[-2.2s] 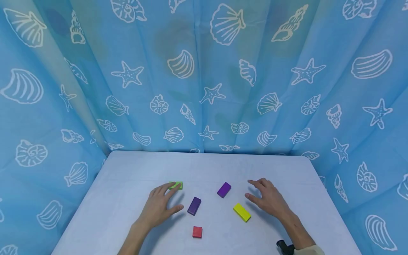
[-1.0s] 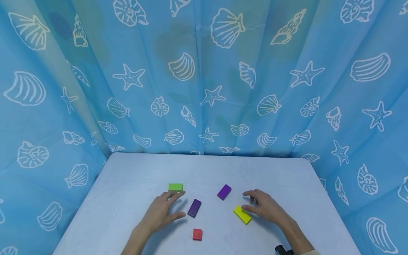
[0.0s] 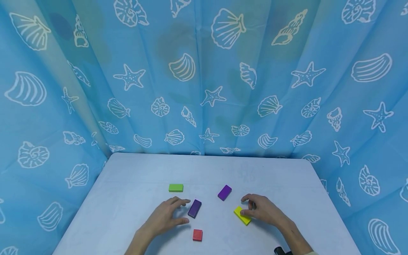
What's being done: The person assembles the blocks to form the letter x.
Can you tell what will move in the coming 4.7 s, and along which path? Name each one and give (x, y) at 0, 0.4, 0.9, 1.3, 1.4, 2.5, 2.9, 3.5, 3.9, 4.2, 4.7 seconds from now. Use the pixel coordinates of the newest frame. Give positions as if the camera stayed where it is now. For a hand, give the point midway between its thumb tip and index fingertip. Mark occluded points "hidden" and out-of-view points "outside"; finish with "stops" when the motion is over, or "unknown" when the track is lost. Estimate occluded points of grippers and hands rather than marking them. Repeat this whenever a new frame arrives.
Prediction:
left hand: (194, 207) (196, 210) (197, 216) (199, 221) (200, 221) (203, 228) stops

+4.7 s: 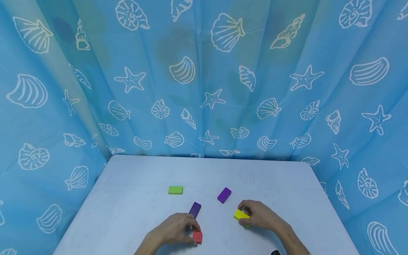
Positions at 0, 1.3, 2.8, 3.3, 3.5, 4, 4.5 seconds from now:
red square block: (198, 237) (203, 228) (208, 220) (210, 217) (210, 216) (211, 213) (211, 212)
yellow rectangular block: (242, 217) (240, 216) (238, 214) (237, 214) (237, 214) (235, 215) (233, 216)
left hand: (202, 233) (208, 224) (212, 216) (214, 214) (214, 213) (215, 210) (215, 208)
right hand: (240, 212) (238, 211) (235, 210) (235, 211) (234, 211) (232, 211) (230, 211)

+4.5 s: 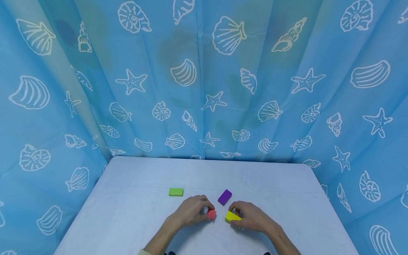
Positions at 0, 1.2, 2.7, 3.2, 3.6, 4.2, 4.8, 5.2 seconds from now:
yellow rectangular block: (233, 218) (228, 219) (223, 218) (221, 218) stops
right hand: (231, 214) (226, 213) (222, 214) (220, 214) (220, 214) (220, 214) (219, 213) (219, 210)

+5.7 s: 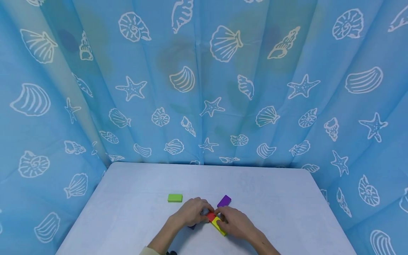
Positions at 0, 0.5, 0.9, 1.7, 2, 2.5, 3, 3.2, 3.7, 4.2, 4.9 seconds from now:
left hand: (215, 213) (216, 213) (216, 212) (215, 210) (215, 210) (212, 205) (208, 204) (207, 205) (204, 206) (202, 209) (201, 213)

